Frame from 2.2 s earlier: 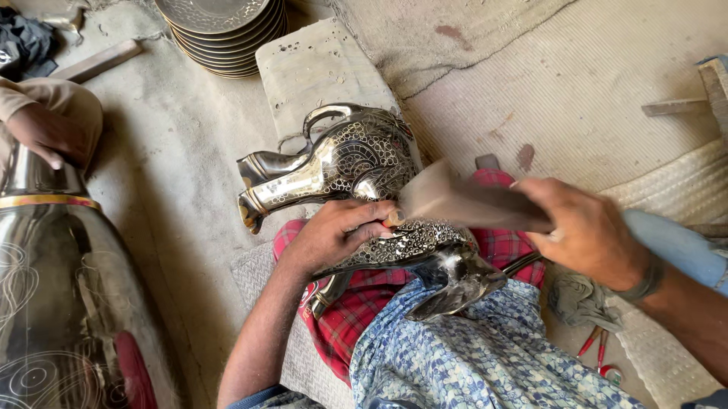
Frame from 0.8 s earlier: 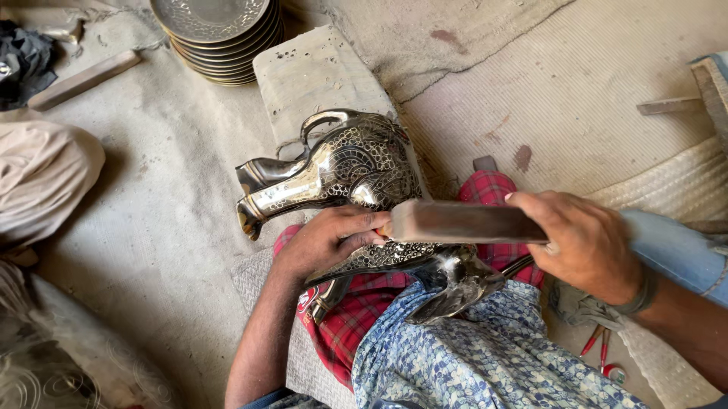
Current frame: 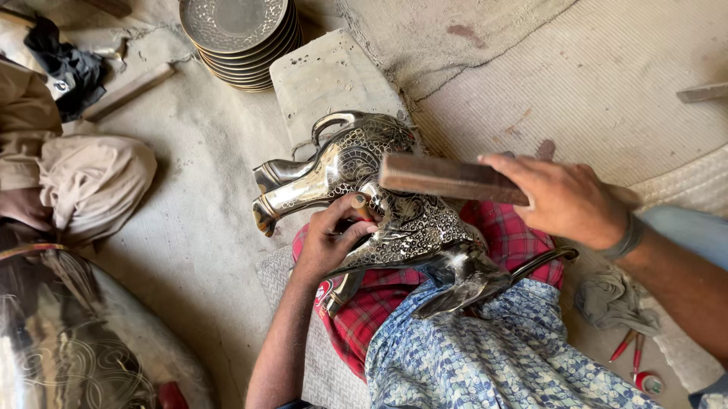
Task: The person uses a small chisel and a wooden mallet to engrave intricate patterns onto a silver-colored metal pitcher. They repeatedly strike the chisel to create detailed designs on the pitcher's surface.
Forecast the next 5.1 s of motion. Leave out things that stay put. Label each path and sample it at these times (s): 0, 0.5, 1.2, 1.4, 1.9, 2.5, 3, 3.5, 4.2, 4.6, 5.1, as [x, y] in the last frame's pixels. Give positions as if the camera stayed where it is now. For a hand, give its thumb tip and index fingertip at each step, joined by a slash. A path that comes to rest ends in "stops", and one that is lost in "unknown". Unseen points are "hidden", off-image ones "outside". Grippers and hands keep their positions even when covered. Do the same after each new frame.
wooden mallet stick: [489, 184] [490, 166] [483, 180] [486, 197] [497, 180] [500, 194] [502, 198] [484, 189] [542, 205] [534, 207] [528, 215]
small orange-handled chisel: [364, 212] [362, 209] [349, 207] [355, 222] hidden hidden hidden [364, 212] [411, 220] [408, 211] [413, 217]
left hand: [373, 228]/[368, 197] [373, 227]/[371, 198] [368, 221]/[348, 200] [376, 228]/[355, 210] [390, 229]/[374, 221] [382, 227]/[375, 218] [381, 227]/[375, 219] [377, 223]/[370, 207] [407, 235]/[424, 206] [409, 229]/[420, 195] [412, 232]/[429, 200]
right hand: [506, 205]/[486, 160] [497, 173]/[467, 129] [501, 203]/[491, 159] [507, 217]/[489, 172] [496, 192]/[464, 152] [518, 209]/[481, 167] [516, 211]/[483, 170] [514, 216]/[501, 168] [523, 224]/[532, 192] [530, 232]/[542, 196] [531, 234]/[545, 197]

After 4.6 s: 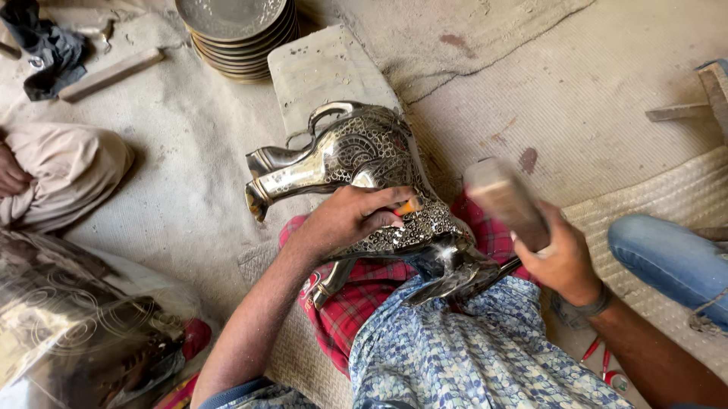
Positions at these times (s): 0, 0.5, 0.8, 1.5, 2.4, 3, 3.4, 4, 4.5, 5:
wooden mallet stick: [518, 214] [512, 221] [502, 222] [501, 206] [490, 204] [549, 178] [483, 196] [523, 208] [502, 203] [517, 201]
small orange-handled chisel: [403, 209] [407, 215] [408, 214] [382, 205] [387, 211] [388, 208] [365, 213] [292, 260] [285, 270] [344, 236]
left hand: [403, 226]/[415, 194] [406, 229]/[424, 199] [408, 232]/[423, 200] [384, 222]/[389, 188] [385, 227]/[397, 196] [386, 227]/[394, 196] [368, 210]/[371, 192] [316, 268]/[293, 250] [308, 271]/[279, 260] [366, 244]/[341, 225]
right hand: [514, 237]/[526, 204] [514, 240]/[529, 203] [516, 240]/[528, 209] [513, 239]/[516, 192] [512, 233]/[512, 185] [515, 223]/[522, 179] [502, 232]/[503, 185] [493, 238]/[507, 221] [484, 237]/[499, 213] [504, 242]/[512, 216]

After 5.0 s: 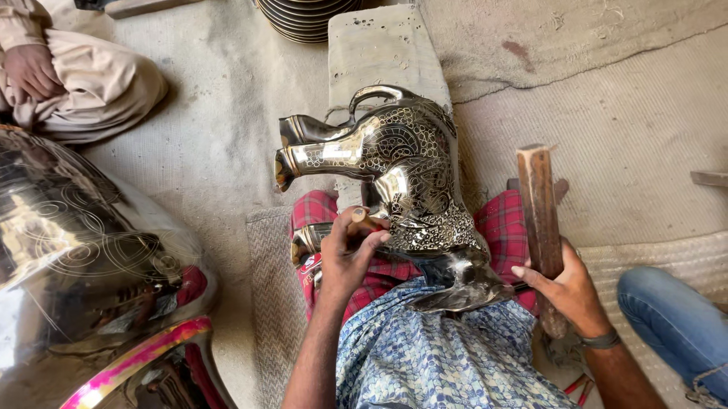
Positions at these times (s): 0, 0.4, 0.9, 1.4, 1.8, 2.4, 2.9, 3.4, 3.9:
wooden mallet stick: [544, 236] [495, 201] [496, 118] [557, 261] [602, 225] [574, 279] [564, 276] [568, 230] [477, 162]
small orange-handled chisel: [366, 222] [386, 215] [386, 214] [251, 193] [254, 182] [304, 187] [327, 210] [374, 236] [383, 232]
engraved metal elephant figure: [417, 191] [417, 191] [417, 191] [405, 194] [411, 181] [427, 190] [427, 194] [435, 195] [435, 195]
left hand: [385, 235]/[366, 209] [396, 231]/[386, 199] [394, 232]/[383, 200] [263, 204]/[247, 185] [271, 197]/[258, 179] [306, 204]/[299, 181] [329, 221]/[329, 202] [391, 246]/[374, 224] [397, 244]/[385, 220]
right hand: [518, 273]/[533, 249] [515, 225]/[511, 177] [476, 189]/[485, 134] [530, 287]/[547, 252] [566, 243]/[585, 226] [545, 293]/[560, 276] [544, 308]/[555, 285] [545, 284]/[568, 226] [474, 231]/[470, 177]

